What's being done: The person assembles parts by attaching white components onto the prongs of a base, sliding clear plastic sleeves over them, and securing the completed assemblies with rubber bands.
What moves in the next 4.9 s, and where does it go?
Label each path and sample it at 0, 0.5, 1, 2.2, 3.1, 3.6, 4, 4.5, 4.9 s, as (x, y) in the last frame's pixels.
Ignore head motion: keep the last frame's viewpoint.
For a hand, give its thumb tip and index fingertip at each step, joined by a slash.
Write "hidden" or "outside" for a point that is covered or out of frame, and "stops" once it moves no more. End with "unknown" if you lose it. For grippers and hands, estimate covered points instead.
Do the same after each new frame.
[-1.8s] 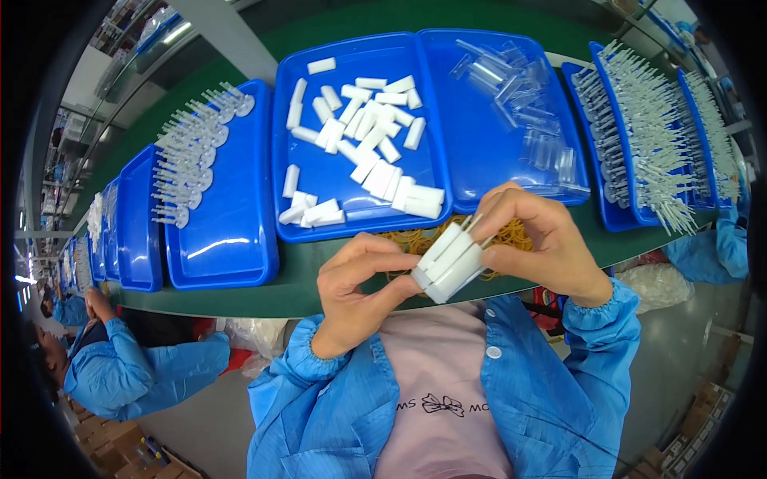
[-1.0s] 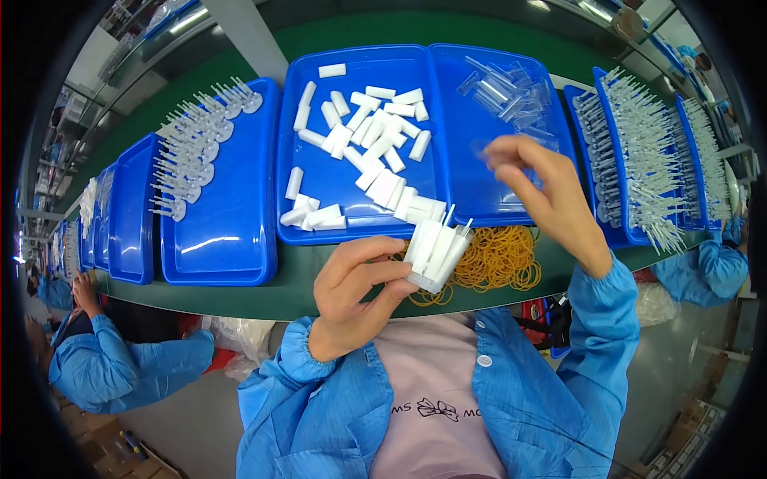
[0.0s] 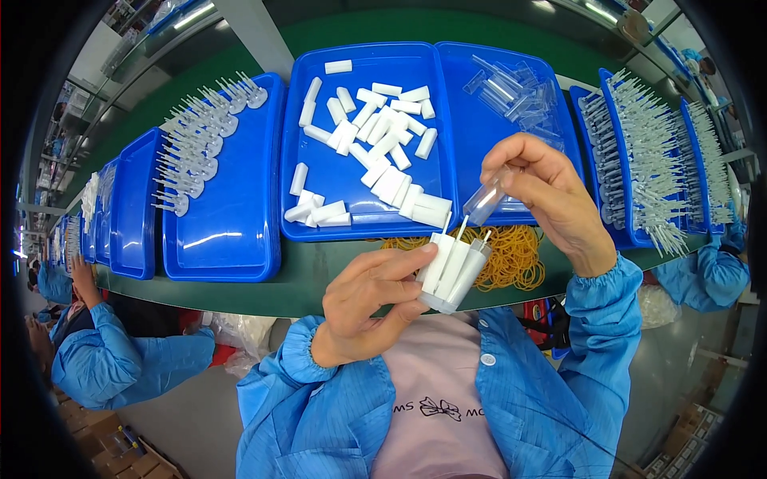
pronged base filled with white components: (453, 273) (456, 280) (458, 290) (446, 283) (439, 260) (425, 231) (421, 235) (440, 250) (447, 262)
clear plastic sleeve: (485, 200) (474, 225) (478, 241) (459, 285) (453, 260) hidden hidden hidden hidden
clear plastic sleeve: hidden hidden hidden hidden hidden hidden hidden (506, 176) (496, 196)
left hand: (420, 301)/(411, 289) (426, 309)/(416, 296) (426, 318)/(427, 302) (424, 311)/(423, 297) (413, 277)/(404, 260) (403, 260)/(398, 246) (399, 264)/(395, 253) (419, 278)/(414, 262) (427, 299)/(422, 280)
right hand: (503, 180)/(485, 168) (490, 207)/(472, 193) (490, 226)/(470, 212) (477, 265)/(452, 230) (475, 243)/(459, 204) (527, 168)/(534, 154) (522, 183)/(530, 164) (515, 153)/(518, 144) (510, 168)/(506, 168)

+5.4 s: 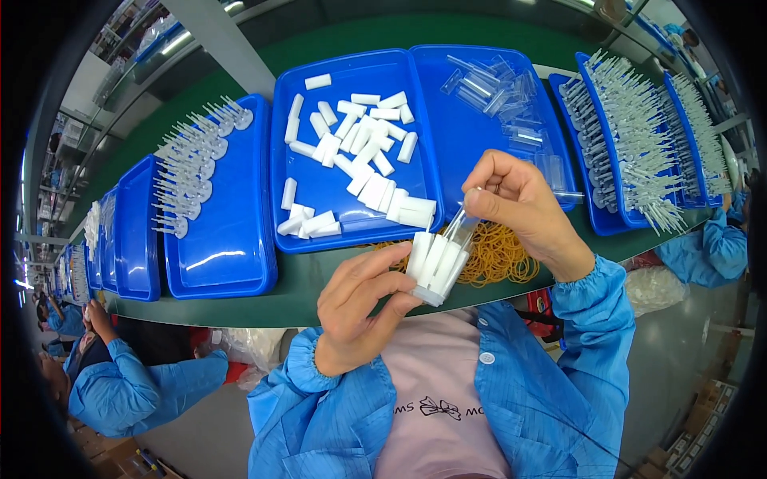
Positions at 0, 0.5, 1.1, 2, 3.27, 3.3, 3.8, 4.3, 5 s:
pronged base filled with white components: (436, 267) (452, 294) (443, 280) (397, 232) (434, 261) (434, 261) (451, 278) (451, 294) (440, 255)
clear plastic sleeve: (461, 225) (466, 255) (453, 286) hidden hidden hidden hidden hidden hidden
clear plastic sleeve: hidden hidden hidden (501, 103) (448, 196) (447, 202) (454, 221) (459, 255) hidden
left hand: (416, 298)/(406, 281) (435, 329)/(426, 309) (432, 311)/(416, 293) (380, 261)/(368, 247) (416, 300)/(413, 284) (417, 300)/(416, 284) (426, 315)/(424, 300) (431, 333)/(428, 312) (434, 298)/(398, 226)
right hand: (468, 198)/(470, 194) (465, 224)/(464, 216) (456, 275)/(464, 256) (506, 111)/(502, 99) (460, 168)/(439, 156) (459, 174)/(437, 163) (469, 206)/(446, 190) (471, 251)/(452, 228) (465, 276)/(455, 254)

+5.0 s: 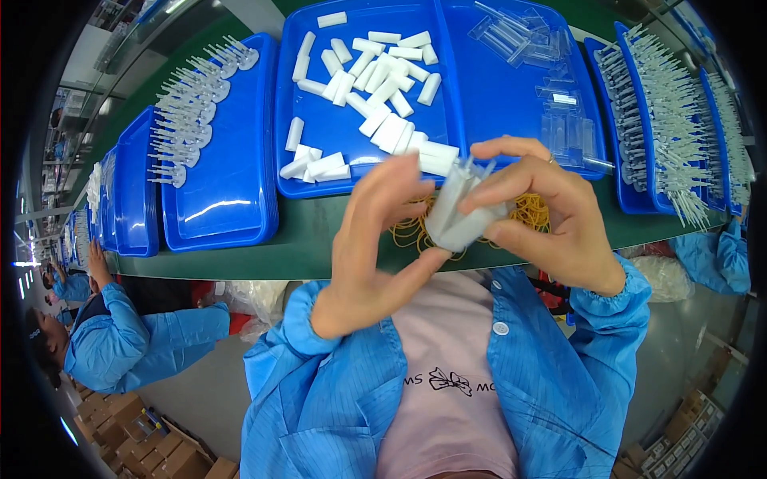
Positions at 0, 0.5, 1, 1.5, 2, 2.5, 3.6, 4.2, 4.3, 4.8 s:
pronged base filled with white components: (463, 208) (304, 172) (364, 225) (407, 200) (390, 195) (376, 209) (412, 229) (392, 215) (370, 218) (390, 224)
yellow rubber band: hidden hidden hidden (440, 177) (427, 180) (456, 221) (438, 187) (428, 252) (429, 244) (430, 194)
left hand: (450, 258)/(416, 170) (314, 162)/(325, 124) (410, 249)/(375, 159) (445, 218)/(425, 177) (428, 195)/(416, 178) (389, 189)/(393, 193) (430, 250)/(422, 156) (427, 261)/(439, 177) (383, 260)/(408, 175) (421, 253)/(414, 195)
right hand: (489, 235)/(480, 208) (465, 209)/(462, 199) (447, 198)/(452, 194) (450, 171)/(453, 165) (437, 177)/(440, 172) (454, 201)/(449, 227) (509, 104)/(495, 153) (452, 281)/(444, 257) (464, 262)/(463, 241) (484, 203)/(462, 137)

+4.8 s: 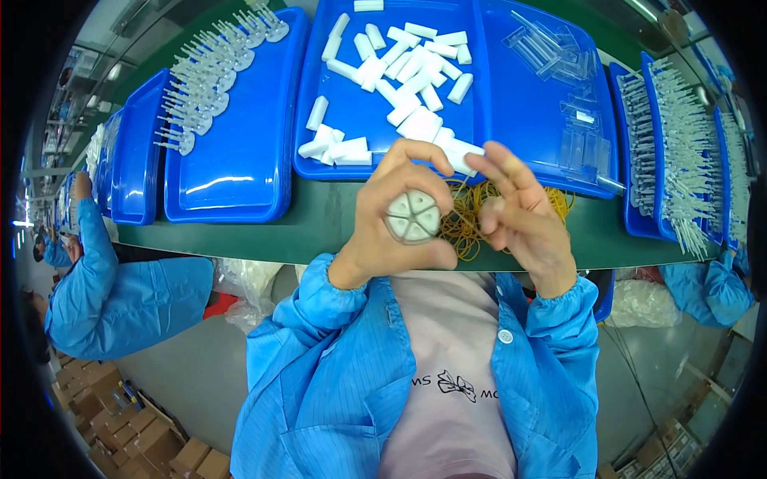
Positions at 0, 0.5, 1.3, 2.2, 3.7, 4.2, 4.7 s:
pronged base filled with white components: (413, 217) (447, 224) (464, 142) outside stops
yellow rubber band: (458, 192) (440, 224) hidden hidden hidden hidden hidden
gray pronged base: hidden hidden hidden (197, 103) (401, 205) (414, 230) (419, 218)
white plastic component: hidden hidden hidden hidden (470, 157) (468, 204) (451, 199)
left hand: (446, 248)/(444, 190) (363, 186)/(415, 114) (346, 148)/(397, 116) (204, 109)/(201, 99) (385, 213)/(384, 197) (394, 227)/(405, 214) (406, 232)/(402, 180)
right hand: (507, 206)/(491, 140) (455, 250)/(453, 214) (456, 126)/(458, 115) (414, 13)/(408, 7) (450, 107)/(437, 129) (438, 176)/(417, 150) (462, 176)/(458, 182)

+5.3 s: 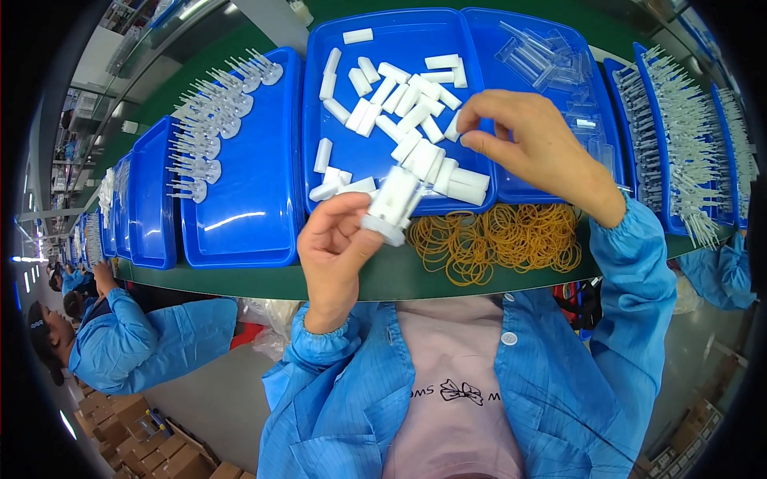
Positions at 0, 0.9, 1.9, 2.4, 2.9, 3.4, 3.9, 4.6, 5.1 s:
gray pronged base: (388, 217) (408, 215) (431, 230) (428, 230) (419, 221) (383, 210) (371, 216) (399, 217) (398, 224)
white plastic component: (393, 195) (424, 202) (455, 225) (449, 221) hidden hidden hidden hidden hidden
white plastic component: (455, 126) (440, 147) (446, 181) (452, 154) (427, 199) hidden hidden hidden hidden
white plastic component: hidden hidden hidden hidden hidden hidden (392, 129) (410, 125) (417, 159)
left hand: (380, 232)/(364, 196) (389, 228)/(388, 202) (416, 244)/(419, 222) (420, 250)/(387, 198) (415, 241)/(371, 191) (372, 230)/(358, 204) (356, 234)/(345, 214) (389, 237)/(387, 220) (387, 240)/(388, 226)
right hand: (469, 147)/(461, 126) (457, 151)/(439, 138) (454, 165)/(438, 136) (459, 151)/(444, 120) (447, 191)/(426, 183) (429, 143)/(410, 124) (394, 139)/(398, 132) (397, 96)/(389, 107) (406, 128)/(404, 132)

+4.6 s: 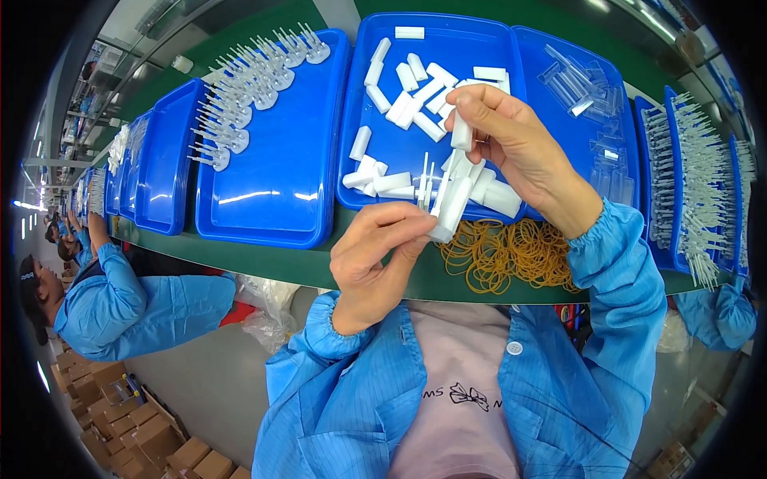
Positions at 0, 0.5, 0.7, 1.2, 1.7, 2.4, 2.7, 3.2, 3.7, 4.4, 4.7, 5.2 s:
gray pronged base: (439, 216) (437, 223) (446, 221) (446, 228) (442, 223) (408, 197) (407, 193) (451, 216) (455, 221) (454, 221) (455, 221) (448, 220)
white plastic component: (463, 128) (468, 162) (471, 181) (481, 168) (448, 198) hidden hidden hidden hidden hidden hidden hidden
white plastic component: hidden hidden hidden hidden hidden (499, 198) (490, 177) (488, 132) (471, 139) (464, 176) (462, 188) (456, 206)
left hand: (424, 234)/(428, 216) (422, 237)/(430, 222) (429, 245)/(444, 236) (430, 246)/(439, 233) (427, 242)/(425, 223) (396, 216)/(390, 189) (392, 211)/(381, 182) (433, 233)/(435, 220) (430, 236)/(436, 221) (428, 243)/(446, 227) (427, 249)/(449, 229) (432, 230)/(430, 199)
right hand: (458, 98)/(443, 107) (466, 130)/(457, 134) (467, 151)/(460, 154) (492, 132)/(481, 131) (470, 171)/(458, 174) (502, 172)/(502, 155) (499, 182)/(496, 165) (485, 145)/(481, 117) (482, 134)/(456, 112) (476, 147)/(460, 147) (478, 166)/(465, 165) (471, 195)/(465, 191)

